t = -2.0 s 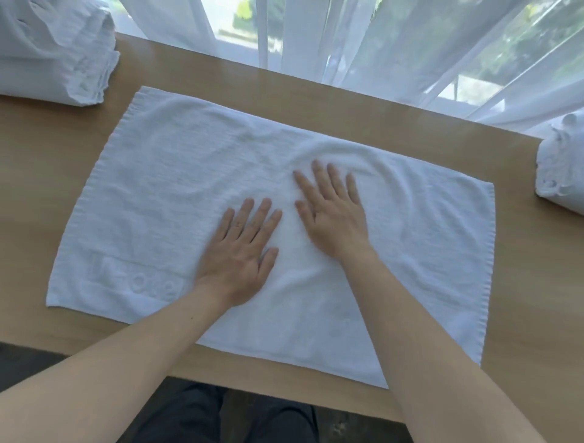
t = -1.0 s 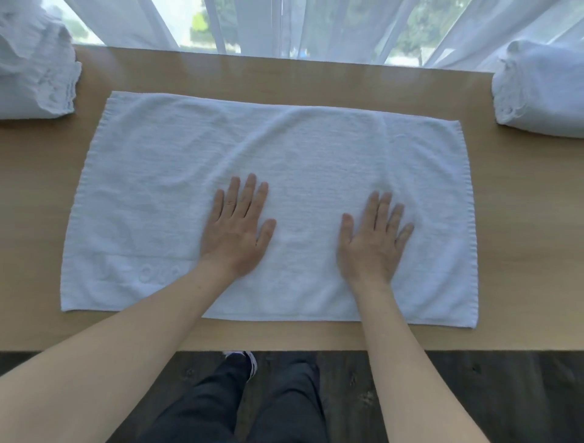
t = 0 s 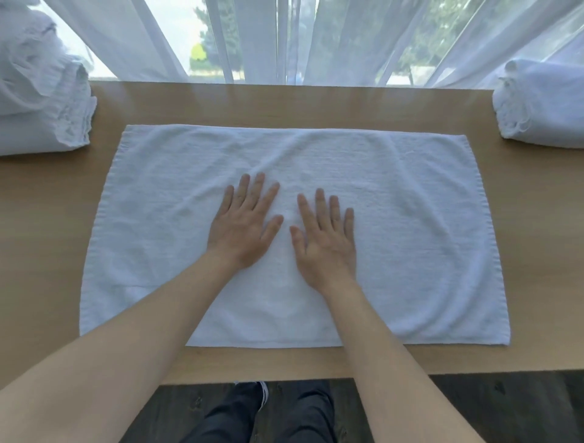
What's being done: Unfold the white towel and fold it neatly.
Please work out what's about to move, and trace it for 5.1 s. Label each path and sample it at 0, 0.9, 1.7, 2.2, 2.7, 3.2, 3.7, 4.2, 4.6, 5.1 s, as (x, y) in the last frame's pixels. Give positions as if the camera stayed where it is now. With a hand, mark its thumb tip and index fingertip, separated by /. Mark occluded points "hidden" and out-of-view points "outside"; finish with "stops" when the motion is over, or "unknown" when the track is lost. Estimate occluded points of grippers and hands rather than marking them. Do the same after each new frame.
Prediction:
white hand towel: (294, 228) (294, 228) (294, 228) (294, 228) (294, 228) (294, 228) (387, 258) (376, 247) (299, 235) (213, 221)
left hand: (277, 215)/(271, 180) (253, 166)/(238, 142) (213, 275)/(198, 237) (239, 280)/(229, 241) (410, 249)/(407, 214) (479, 177)/(479, 153) (497, 154)/(475, 138) (463, 129)/(471, 128) (347, 103)/(338, 104) (120, 68)/(128, 90)
right hand: (297, 226)/(304, 193) (353, 158)/(372, 133) (288, 283)/(312, 246) (354, 291)/(378, 259) (436, 260)/(456, 232) (476, 248)/(489, 231) (497, 247)/(504, 258) (495, 235)/(494, 263) (355, 221)/(381, 255) (110, 225)/(149, 260)

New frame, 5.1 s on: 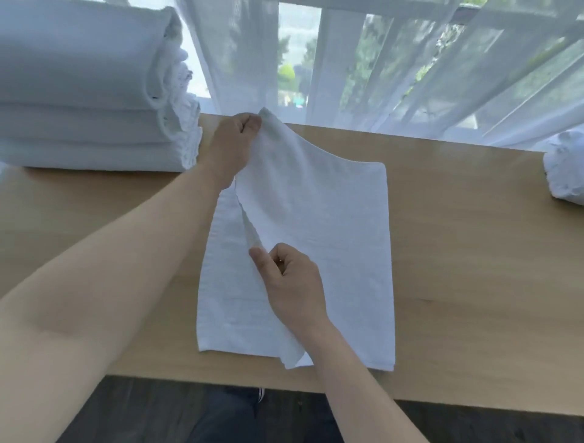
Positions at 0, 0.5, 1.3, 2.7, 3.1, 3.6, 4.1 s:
white hand towel: (306, 247) (300, 255) (301, 249) (323, 238) (333, 227) stops
left hand: (256, 118)/(259, 136) (237, 150)/(240, 155) (202, 278)/(197, 264) (293, 252)/(287, 234) (310, 248)/(293, 219) stops
right hand: (256, 248)/(280, 279) (203, 259)/(218, 273) (213, 302)/(202, 302) (303, 247)/(313, 218) (346, 209)/(344, 183) (330, 219)/(332, 191) (332, 232)/(338, 205)

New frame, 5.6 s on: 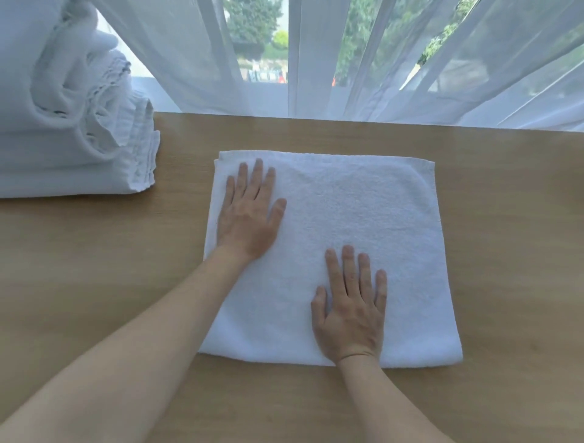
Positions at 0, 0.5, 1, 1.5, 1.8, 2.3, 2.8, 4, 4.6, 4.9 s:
white hand towel: (328, 251) (328, 251) (328, 251) (328, 251) (328, 251) (328, 251) (330, 256) (237, 257) (247, 255) (246, 255)
left hand: (279, 198)/(267, 167) (252, 279)/(234, 240) (266, 187)/(251, 157) (265, 302)/(256, 260) (278, 316)/(274, 277) (392, 326)/(389, 280) (413, 304)/(401, 286) (189, 229)/(199, 211) (212, 192)/(222, 158) (230, 170)/(231, 145)
right hand: (324, 288)/(337, 251) (326, 288)/(337, 250) (325, 288)/(337, 251) (324, 287)/(336, 250) (325, 288)/(336, 257) (438, 335)/(454, 313) (440, 312)/(444, 318) (162, 298)/(174, 309) (166, 316)/(179, 305) (162, 329)/(180, 303)

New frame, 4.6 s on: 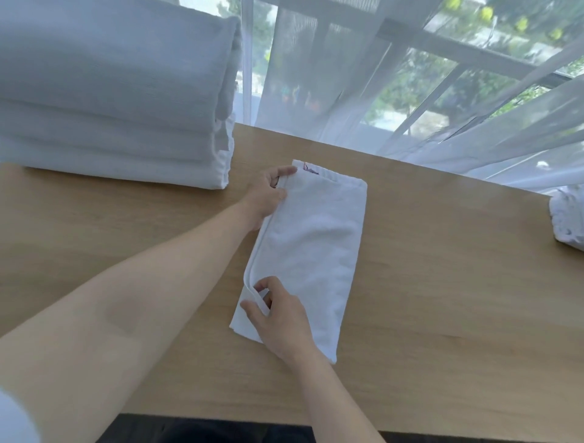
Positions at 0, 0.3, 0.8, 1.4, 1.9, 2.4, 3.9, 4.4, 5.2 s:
white hand towel: (306, 256) (305, 256) (304, 254) (303, 252) (301, 253) (302, 255) (356, 277) (355, 273) (362, 272)
left hand: (282, 199)/(296, 173) (301, 183)/(305, 163) (301, 180)/(284, 165) (291, 162)/(284, 166) (288, 164)/(280, 168) (288, 184)/(280, 186) (362, 295)/(374, 282) (392, 294)/(386, 265) (385, 291)/(380, 264)
right hand: (244, 299)/(253, 290) (241, 310)/(252, 290) (238, 311)/(252, 288) (253, 305)/(248, 292) (233, 305)/(225, 297) (250, 292)/(243, 291) (445, 282)/(445, 290) (406, 288)/(400, 269) (404, 275)/(410, 250)

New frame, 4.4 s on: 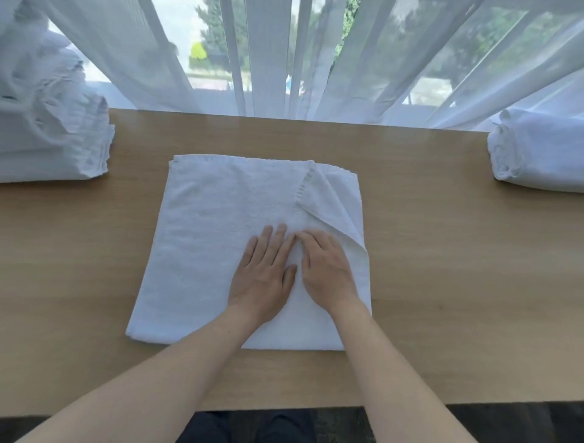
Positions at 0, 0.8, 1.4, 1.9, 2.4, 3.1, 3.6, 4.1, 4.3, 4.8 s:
white hand towel: (257, 247) (265, 244) (265, 244) (261, 248) (260, 211) (268, 195) (269, 199) (277, 201) (278, 206) outside
left hand: (291, 262)/(288, 232) (283, 260)/(282, 232) (242, 305)/(251, 268) (136, 322)/(166, 305) (139, 175)/(156, 185) (261, 181)/(263, 162) (254, 190)/(254, 165) (198, 180)/(164, 167) (201, 176)/(184, 191) outside
right hand: (308, 254)/(302, 235) (302, 240)/(310, 213) (263, 305)/(274, 268) (289, 351)/(301, 298) (366, 217)/(364, 219) (282, 181)/(283, 159) (283, 191)/(287, 166) (348, 192)/(373, 199) (346, 186)/(360, 197) (131, 90)/(198, 146)

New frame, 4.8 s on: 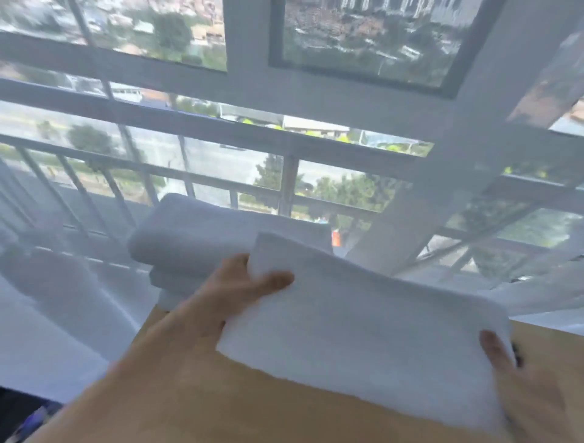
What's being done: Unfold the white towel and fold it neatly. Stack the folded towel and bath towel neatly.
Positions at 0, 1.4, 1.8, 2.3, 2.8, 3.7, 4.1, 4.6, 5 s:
white hand towel: (370, 329) (243, 233) (251, 242) (243, 249) (268, 229) (268, 229) hidden hidden hidden
left hand: (293, 273)/(288, 264) (209, 198)/(199, 170) (199, 208)/(201, 191) (192, 215)/(190, 194) (210, 215)/(209, 204) outside outside outside outside
right hand: (487, 332)/(483, 355) (281, 206)/(288, 198) (296, 225)/(308, 215) (284, 231)/(298, 218) (307, 234)/(328, 219) outside outside outside outside

